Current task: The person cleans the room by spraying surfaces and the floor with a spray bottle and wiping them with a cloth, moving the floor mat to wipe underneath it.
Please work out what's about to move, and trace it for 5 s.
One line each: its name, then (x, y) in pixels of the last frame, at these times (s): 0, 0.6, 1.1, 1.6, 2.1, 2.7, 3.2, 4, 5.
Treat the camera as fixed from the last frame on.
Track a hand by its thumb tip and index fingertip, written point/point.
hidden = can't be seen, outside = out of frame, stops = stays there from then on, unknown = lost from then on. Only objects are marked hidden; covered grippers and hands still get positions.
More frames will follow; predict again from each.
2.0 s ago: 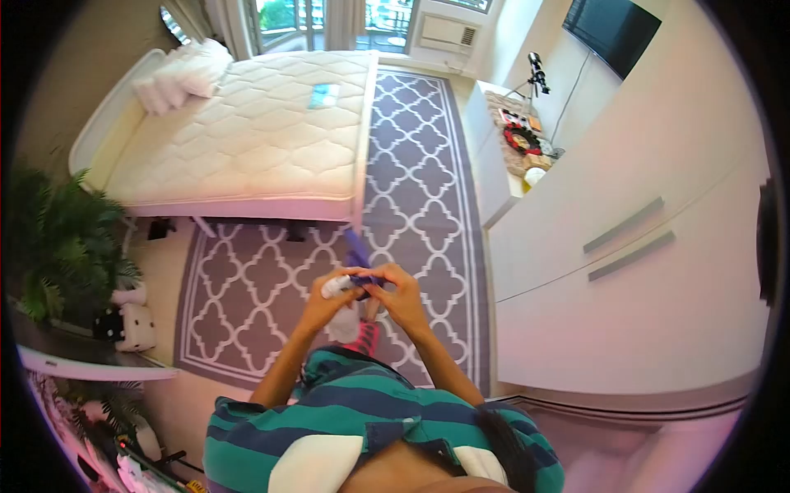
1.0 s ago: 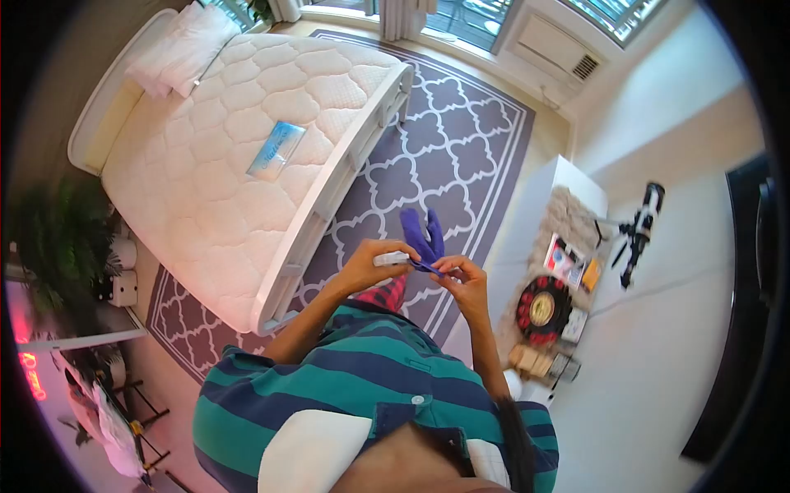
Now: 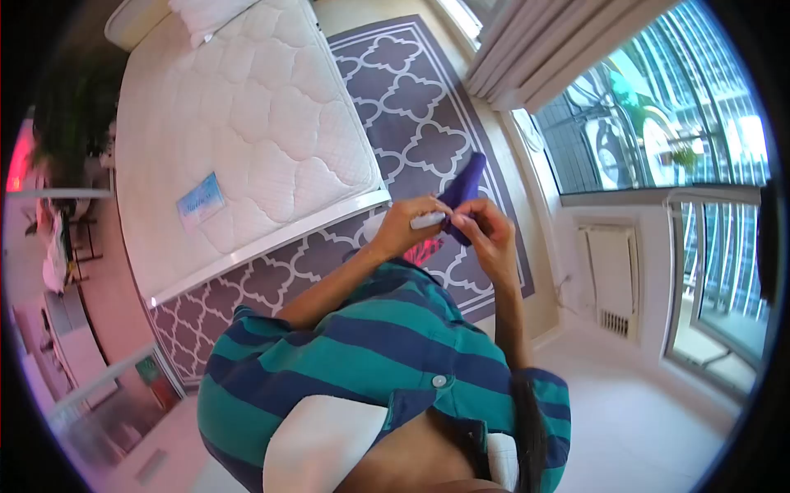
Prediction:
purple cloth: (463, 194) (485, 2) outside outside outside outside outside outside outside
clear spray bottle: (413, 223) (441, 39) outside outside (343, 5) (349, 14) (345, 12) (329, 17) (314, 15)
left hand: (442, 224)/(450, 209) (464, 38)/(465, 31) outside outside (344, 0)/(344, 1) (351, 11)/(344, 9) (349, 5)/(343, 11) (327, 16)/(326, 18) (309, 15)/(309, 16)
right hand: (458, 215)/(459, 211) outside outside outside (342, 3)/outside (398, 0)/outside (398, 1)/outside (345, 16)/(338, 12) (339, 8)/(331, 8)

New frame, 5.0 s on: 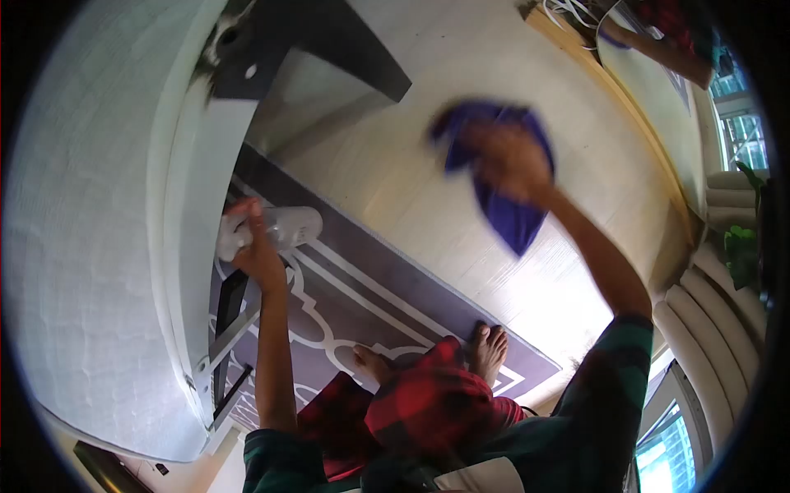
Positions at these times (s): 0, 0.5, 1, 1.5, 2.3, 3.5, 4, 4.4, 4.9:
purple cloth: (504, 166) outside outside (443, 9) (460, 216) (564, 422) (494, 451) (421, 450) (454, 461)
clear spray bottle: (269, 230) (292, 176) (284, 178) (276, 179) (327, 302) (649, 341) (549, 420) (514, 419) (536, 437)
left hand: (257, 203)/(255, 205) (251, 176)/(246, 180) (239, 215)/(232, 215) (246, 161)/(242, 163) (333, 275)/(317, 270) (634, 347)/(647, 345) (532, 427)/(540, 427) (494, 426)/(507, 421) (522, 439)/(533, 437)
right hand: (478, 168)/(465, 134) outside outside (406, 17)/outside (404, 182)/(421, 151) (548, 386)/(563, 391) (483, 422)/(494, 427) (414, 446)/(419, 450) (445, 433)/(461, 438)

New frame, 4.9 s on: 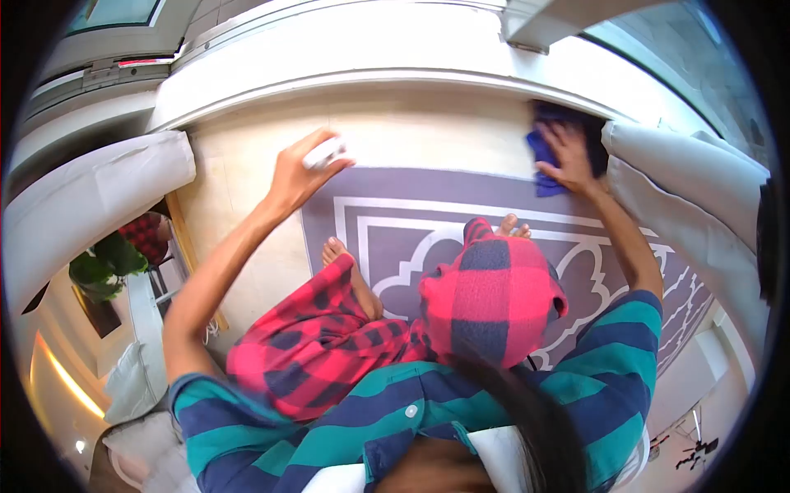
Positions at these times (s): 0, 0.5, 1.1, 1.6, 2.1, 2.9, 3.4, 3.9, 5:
purple cloth: (565, 148) (242, 139) (540, 163) (365, 46) (183, 105) (597, 89) (708, 154) (692, 140) hidden
clear spray bottle: (321, 157) (197, 229) (239, 159) (202, 168) (174, 214) (486, 134) (678, 158) (665, 210) (611, 198)
beige curtain: (685, 203) (685, 203) (685, 203) (685, 203) (685, 203) (685, 203) (685, 203) (685, 203) (724, 214)
left hand: (350, 162)/(338, 142) (197, 214)/(184, 214) (256, 124)/(246, 128) (210, 137)/(196, 138) (173, 193)/(163, 195) (528, 135)/(517, 106) (701, 178)/(695, 158) (669, 213)/(672, 197) (651, 163)/(642, 135)
right hand: (540, 162)/(540, 124) (217, 159)/(206, 146) (539, 141)/(556, 130) (358, 75)/(347, 30) (184, 129)/(165, 109) (603, 93)/(603, 62) (697, 137)/(707, 126) (675, 109)/(687, 104) (608, 174)/(605, 151)

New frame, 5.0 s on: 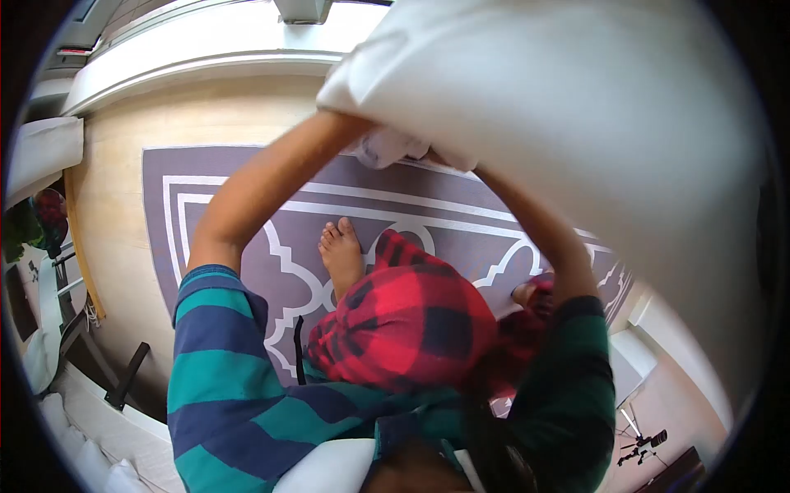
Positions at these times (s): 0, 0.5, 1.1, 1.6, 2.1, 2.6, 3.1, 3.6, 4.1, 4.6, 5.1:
purple cloth: hidden (497, 157) (507, 151) (601, 205) (619, 194) (651, 166) (650, 174) (634, 158) (630, 214) (619, 202) (617, 203)
clear spray bottle: (385, 145) (378, 78) (475, 138) (611, 228) (646, 230) (625, 222) (622, 197) (631, 198) (615, 173) (603, 179) (588, 168)
white slipper: (646, 178) (646, 178) (646, 178) (646, 178) (626, 151) (578, 121) stops
beige curtain: (555, 123) (456, 65) (619, 155) (686, 225) stops
left hand: (436, 97)/(430, 73) (448, 21)/outside (508, 83)/(471, 53) (613, 221)/(615, 217) (643, 231)/(643, 227) (626, 230)/(626, 221) (645, 197)/(635, 176) (641, 194)/(636, 184) (620, 171)/(621, 162) (602, 178)/(607, 161) (598, 149)/(596, 132)
right hand: (417, 138)/(416, 115) (472, 178)/(465, 156) (505, 174)/(490, 153) (607, 202)/(605, 195) (628, 180)/(622, 177) (648, 164)/(643, 149) (639, 169)/(641, 163) (625, 163)/(626, 155) (640, 200)/(637, 197) (615, 207)/(617, 192) (608, 218)/(607, 207)

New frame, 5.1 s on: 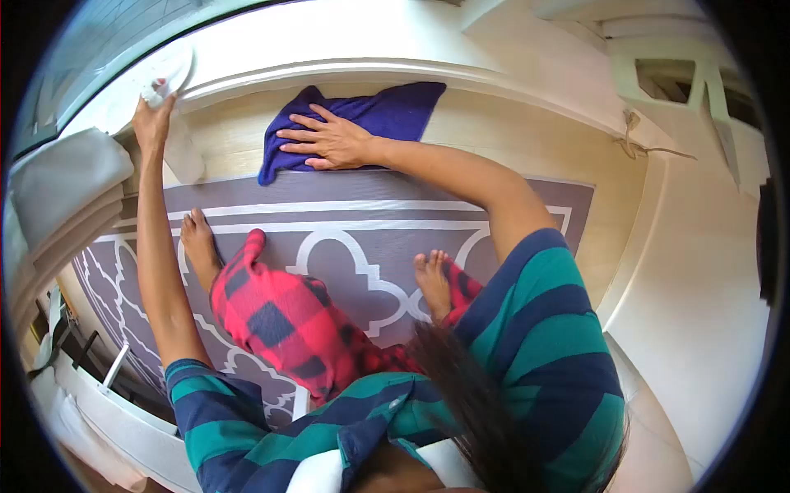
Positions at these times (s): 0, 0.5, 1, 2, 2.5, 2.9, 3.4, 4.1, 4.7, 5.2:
purple cloth: (352, 126) (572, 162) (457, 126) (524, 296) (456, 451) (486, 355) (342, 132) (271, 120) (565, 154) (551, 124)
clear spray bottle: (173, 129) (160, 270) (182, 306) (368, 269) (187, 243) (273, 245) (292, 226) (279, 243) (281, 254) (389, 206)
white slipper: (154, 84) (115, 217) (137, 237) (486, 251) (396, 434) hidden hidden hidden hidden hidden
left hand: (176, 94)/(161, 82) (141, 235)/(110, 222) (173, 270)/(138, 239) (415, 278)/(437, 202) (199, 202)/(171, 124) (318, 226)/(299, 175) (328, 214)/(304, 162) (305, 228)/(284, 204) (276, 240)/(257, 222) (408, 189)/(413, 159)
right hand: (313, 165)/(289, 149) (552, 143)/(571, 130) (437, 146)/(432, 115) (514, 260)/(508, 243) (455, 440)/(456, 424) (492, 376)/(477, 339) (348, 153)/(337, 128) (259, 174)/(240, 150) (530, 145)/(539, 140) (552, 143)/(550, 129)

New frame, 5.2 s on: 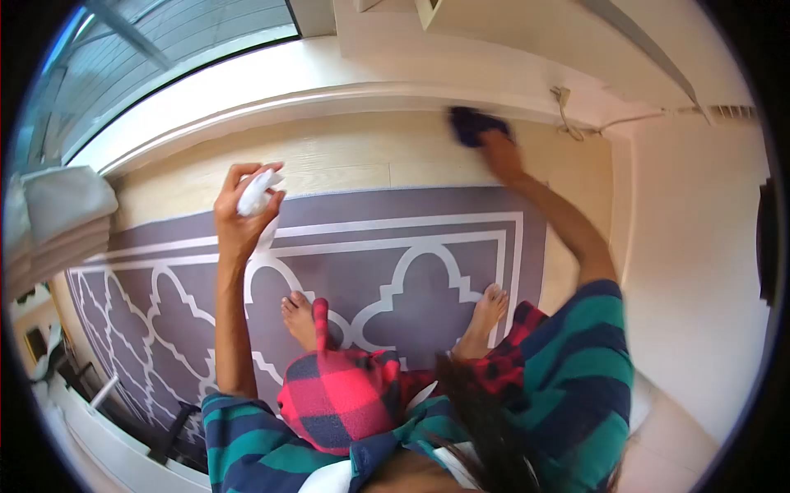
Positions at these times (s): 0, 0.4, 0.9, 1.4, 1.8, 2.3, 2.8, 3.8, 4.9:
purple cloth: (476, 127) (329, 83) (555, 103) (576, 114) (607, 121) (618, 135) (655, 173) (617, 257) (594, 183)
clear spray bottle: (260, 210) (413, 211) (407, 145) (493, 143) (523, 141) (569, 172) (576, 179) (603, 248) (568, 212)
left hand: (279, 194)/(274, 166) (434, 187)/(437, 153) (456, 102)/(419, 84) (510, 118)/(498, 100) (534, 131)/(528, 116) (578, 156)/(575, 139) (582, 179)/(583, 166) (617, 257)/(616, 243) (579, 194)/(577, 182)
right hand: (481, 146)/(476, 132) (319, 108)/(307, 76) (527, 112)/(541, 93) (588, 114)/(591, 105) (597, 106)/(603, 107) (620, 121)/(622, 121) (634, 166)/(649, 159) (614, 255)/(616, 241) (572, 158)/(590, 156)

